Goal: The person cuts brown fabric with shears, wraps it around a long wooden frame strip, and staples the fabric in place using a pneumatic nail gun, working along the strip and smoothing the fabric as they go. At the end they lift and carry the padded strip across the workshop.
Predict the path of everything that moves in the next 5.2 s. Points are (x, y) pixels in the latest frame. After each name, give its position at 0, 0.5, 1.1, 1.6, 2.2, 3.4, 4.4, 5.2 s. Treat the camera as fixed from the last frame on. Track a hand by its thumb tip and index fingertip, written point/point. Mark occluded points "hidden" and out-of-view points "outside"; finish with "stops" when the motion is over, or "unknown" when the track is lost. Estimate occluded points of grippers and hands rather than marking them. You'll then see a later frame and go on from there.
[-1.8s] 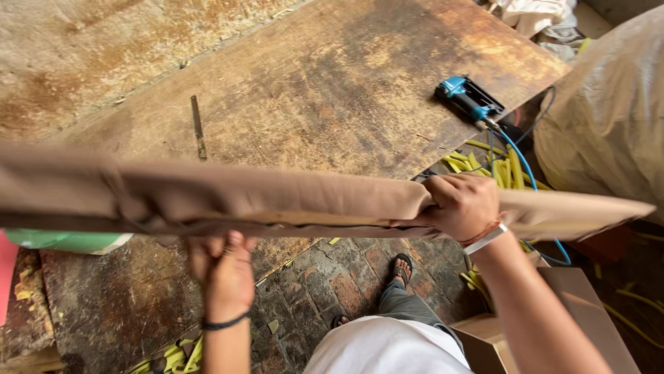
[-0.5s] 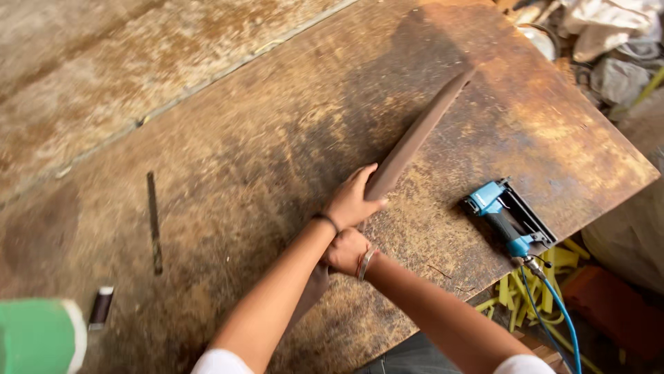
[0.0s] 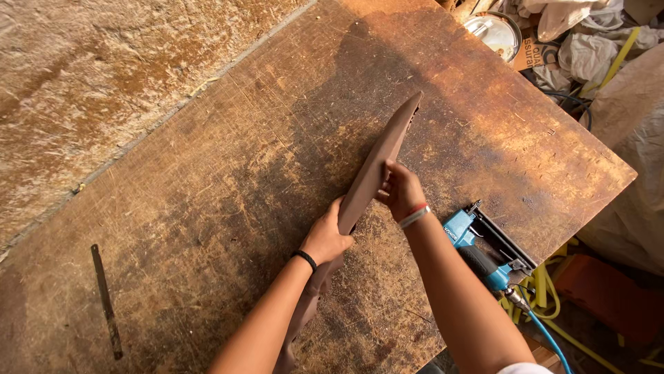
long wooden strip wrapped in brown fabric: (342, 223) (349, 226) (347, 229) (343, 228) (341, 222) (348, 234) (339, 251) (328, 246)
blue pneumatic nail gun: (488, 251) (488, 251) (488, 251) (481, 245) (426, 158) (444, 208) (444, 208) (416, 197)
left hand: (349, 238)/(343, 195) (360, 191)/(358, 169) (384, 174)/(375, 134) (366, 175)/(365, 130) (362, 176)/(360, 129) (376, 176)/(367, 137) (377, 199)/(367, 163) (334, 232)/(328, 187)
right hand: (389, 162)/(383, 171) (411, 135)/(397, 145) (403, 128)/(392, 136) (440, 258)/(483, 232) (413, 149)/(412, 156) (365, 220)/(359, 226) (375, 193)/(363, 193) (396, 209)/(414, 196)

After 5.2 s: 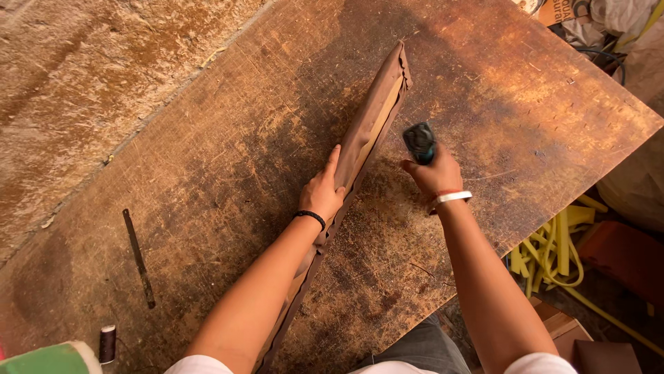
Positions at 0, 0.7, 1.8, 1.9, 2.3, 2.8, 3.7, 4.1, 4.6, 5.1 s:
long wooden strip wrapped in brown fabric: (336, 203) (339, 209) (333, 211) (331, 215) (342, 212) (326, 212) (355, 173) (362, 170) (339, 180) (333, 175)
blue pneumatic nail gun: (422, 149) (376, 204) (346, 251) (364, 238) (431, 207) (429, 212) (429, 212) (429, 212) (435, 209) (371, 165)
left hand: (342, 189)/(334, 145) (338, 193)/(330, 145) (335, 193)/(324, 162) (333, 193)/(323, 164) (350, 241)/(331, 190) (313, 242)/(304, 216) (352, 191)/(343, 158) (358, 196)/(344, 160) (335, 192)/(325, 149) (331, 193)/(318, 149)
right hand: (404, 165)/(423, 152) (366, 207)/(369, 204) (339, 261)/(356, 261) (358, 250)/(374, 244) (399, 223)/(413, 198) (345, 221)/(352, 216) (368, 164)/(357, 164) (367, 163)/(358, 164) (423, 224)/(439, 189) (366, 173)/(388, 171)

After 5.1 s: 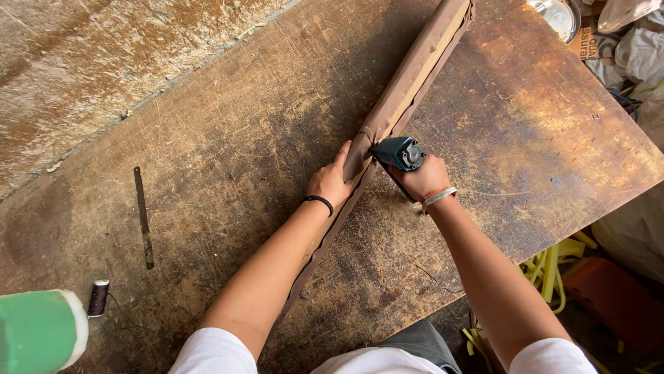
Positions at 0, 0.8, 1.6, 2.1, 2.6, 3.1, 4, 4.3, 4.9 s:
long wooden strip wrapped in brown fabric: (355, 166) (353, 177) (383, 147) (368, 177) (360, 164) (355, 170) (352, 181) (379, 151) (370, 193)
blue pneumatic nail gun: (398, 162) (384, 185) (447, 178) (447, 178) (447, 178) (407, 169) (395, 186) (447, 189) (447, 189)
left hand: (350, 183)/(345, 139) (338, 187)/(341, 143) (391, 154)/(386, 114) (364, 208)/(356, 171) (349, 194)/(344, 153) (345, 191)/(339, 149) (342, 199)/(339, 151) (373, 169)/(368, 128) (366, 211)/(359, 180)
right hand: (389, 170)/(409, 172) (379, 194)/(398, 203) (376, 180)/(363, 189) (385, 166)/(374, 172) (373, 170)/(383, 174) (400, 176)/(411, 167) (391, 199)/(404, 188) (381, 196)/(386, 189) (391, 180)/(381, 186)

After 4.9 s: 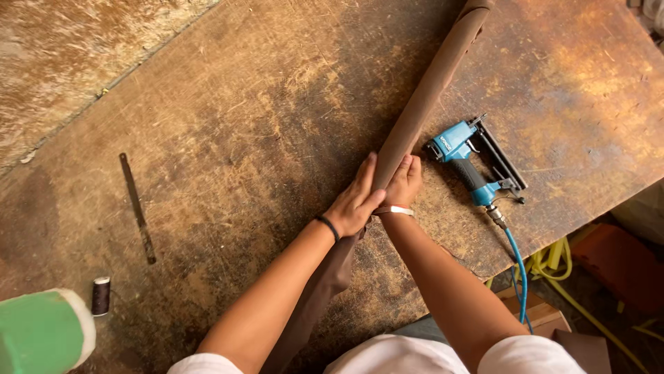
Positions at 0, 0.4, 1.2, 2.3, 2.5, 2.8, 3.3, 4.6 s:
long wooden strip wrapped in brown fabric: (386, 166) (377, 155) (369, 159) (362, 188) (359, 190) (355, 194) (368, 161) (400, 169)
blue pneumatic nail gun: (474, 160) (474, 160) (417, 162) (379, 234) (393, 236) (400, 227) (485, 201) (485, 201)
left hand: (384, 187)/(373, 152) (368, 184)/(362, 138) (362, 179)/(356, 131) (354, 175)/(351, 151) (347, 171)/(353, 153) (337, 183)/(340, 164) (357, 203)/(344, 175) (402, 188)/(392, 144)
right hand: (410, 151)/(397, 158) (392, 149)/(400, 157) (407, 166)/(421, 166) (380, 240)/(401, 241) (383, 238)/(401, 241) (395, 231)/(414, 224) (408, 185)/(408, 179) (407, 162)/(396, 164)

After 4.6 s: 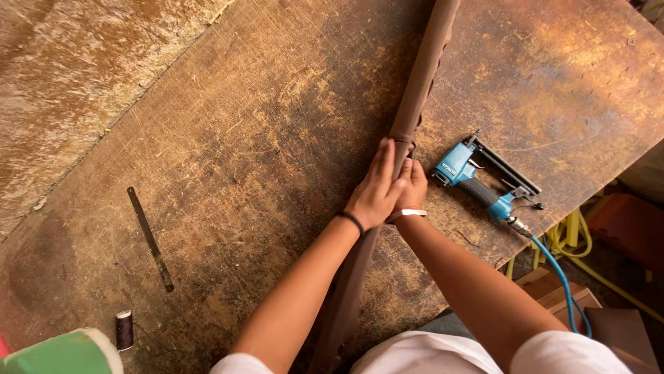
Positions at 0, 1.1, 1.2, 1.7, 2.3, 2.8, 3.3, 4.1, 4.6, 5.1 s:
long wooden strip wrapped in brown fabric: (396, 161) (370, 158) (369, 156) (370, 164) (389, 141) (389, 198) (394, 183) (377, 183) (377, 193) (388, 226)
blue pneumatic nail gun: (483, 180) (417, 163) (415, 169) (397, 195) (477, 166) (477, 166) (477, 166) (426, 199) (406, 248) (468, 229)
left hand: (401, 179)/(385, 138) (363, 187)/(349, 141) (363, 188)/(349, 143) (354, 192)/(346, 144) (392, 160)/(377, 119) (361, 283)/(359, 250) (396, 220)/(375, 183) (369, 224)/(354, 177) (367, 233)/(352, 180) (377, 308)/(360, 257)
right hand: (403, 153)/(392, 158) (404, 172)/(425, 173) (406, 177)/(423, 177) (392, 208)/(424, 209) (398, 187)/(389, 195) (406, 194)/(397, 203) (398, 191)/(394, 197) (415, 206)/(425, 207) (400, 253)/(420, 254) (395, 253)/(392, 253)

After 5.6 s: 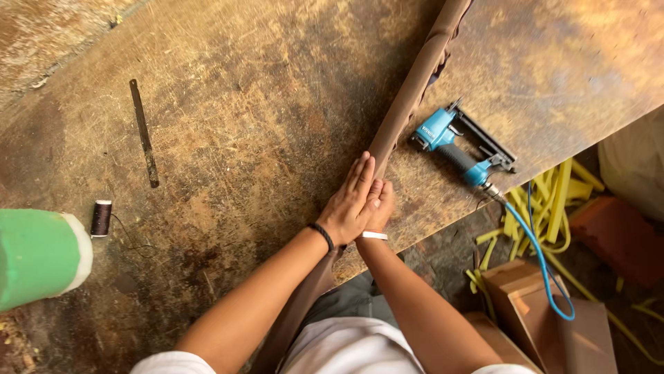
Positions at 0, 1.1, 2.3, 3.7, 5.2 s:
long wooden strip wrapped in brown fabric: (386, 140) (359, 156) (340, 185) (381, 167) (367, 160)
blue pneumatic nail gun: (462, 143) (385, 192) (360, 245) (472, 179) (397, 193)
left hand: (369, 192)/(360, 157) (337, 208)/(330, 160) (315, 246)/(314, 189) (344, 227)/(345, 195) (339, 213)/(337, 164)
right hand: (376, 175)/(369, 181) (379, 198)/(403, 202) (355, 253)/(374, 246) (386, 187)/(376, 194) (392, 200)/(405, 191)

